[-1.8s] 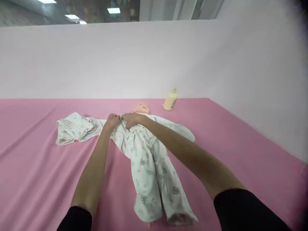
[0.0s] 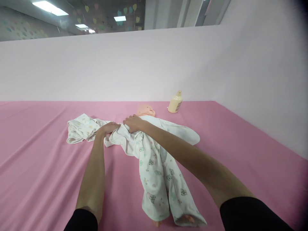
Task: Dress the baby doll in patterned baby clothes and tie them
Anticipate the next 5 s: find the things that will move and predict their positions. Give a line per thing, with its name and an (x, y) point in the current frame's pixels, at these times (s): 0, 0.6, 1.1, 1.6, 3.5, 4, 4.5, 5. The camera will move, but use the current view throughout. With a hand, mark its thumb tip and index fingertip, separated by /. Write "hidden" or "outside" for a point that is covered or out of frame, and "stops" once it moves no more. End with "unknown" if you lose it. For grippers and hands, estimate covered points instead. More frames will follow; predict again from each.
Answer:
baby doll: (151, 133) (152, 133) (153, 131) (153, 130) (154, 128) (153, 127) stops
patterned baby top: (130, 140) (131, 141) (135, 141) hidden (175, 132) (182, 130) (182, 131) hidden
left hand: (123, 127)/(118, 130) (122, 130)/(116, 129) (117, 134)/(115, 132) unknown
right hand: (129, 131)/(125, 125) (126, 130)/(125, 122) (129, 128)/(129, 121) (124, 126)/(126, 118) (196, 128)/(202, 133) (206, 118)/(208, 120) (213, 114)/(214, 116) unknown

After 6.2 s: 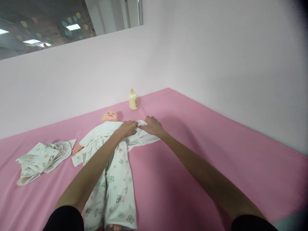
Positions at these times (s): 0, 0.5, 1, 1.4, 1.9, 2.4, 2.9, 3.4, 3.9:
patterned baby top: (136, 136) (137, 138) (137, 139) (136, 139) (136, 139) (136, 139) (137, 140) (135, 142) (121, 152)
left hand: (133, 131)/(136, 128) (135, 132)/(138, 127) (135, 129)/(136, 124) (134, 127)/(135, 122) (133, 128)/(136, 122) (136, 128)/(135, 124) (140, 125)/(135, 120) (128, 127)/(125, 119) (96, 140)/(97, 147)
right hand: (141, 127)/(146, 123) (143, 131)/(146, 128) (148, 127)/(150, 126) (148, 130)/(148, 127) (146, 127)/(144, 123) unknown

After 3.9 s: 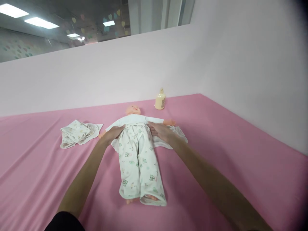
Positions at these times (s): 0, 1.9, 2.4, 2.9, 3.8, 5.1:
left hand: (126, 126)/(124, 133) (122, 123)/(123, 130) (123, 129)/(120, 135) (123, 132)/(124, 134) (124, 141)/(126, 134) (124, 132)/(122, 136)
right hand: (146, 123)/(144, 127) (147, 121)/(147, 125) (147, 122)/(150, 129) (143, 123)/(140, 129) (149, 136)/(142, 128) unknown

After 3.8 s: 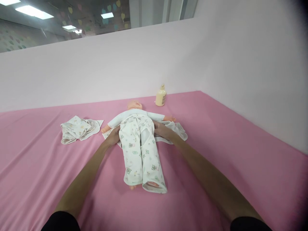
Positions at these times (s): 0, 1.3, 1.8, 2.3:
left hand: (127, 136)/(128, 130) (126, 128)/(124, 131) (122, 118)/(127, 124) (127, 118)/(128, 123)

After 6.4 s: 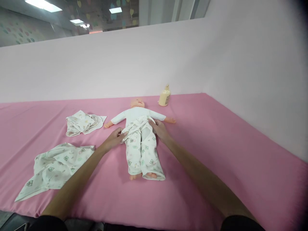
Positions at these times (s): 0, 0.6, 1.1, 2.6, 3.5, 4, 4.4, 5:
patterned baby pants: (141, 146) (142, 156) (143, 161) (146, 178) (145, 184) (145, 187) (146, 186) (143, 195)
left hand: (128, 135)/(126, 135) (134, 149)/(126, 148) (132, 193)/(126, 148) (132, 190)/(130, 162) (131, 191)/(121, 165) (134, 190)/(130, 182) (131, 188)/(128, 163) (134, 195)/(131, 175)
right hand: (150, 120)/(152, 125) (155, 146)/(160, 150) (161, 176)/(156, 147) (163, 188)/(158, 164) (159, 190)/(162, 166) (156, 190)/(159, 186) (152, 191)/(153, 172) (153, 195)/(153, 181)

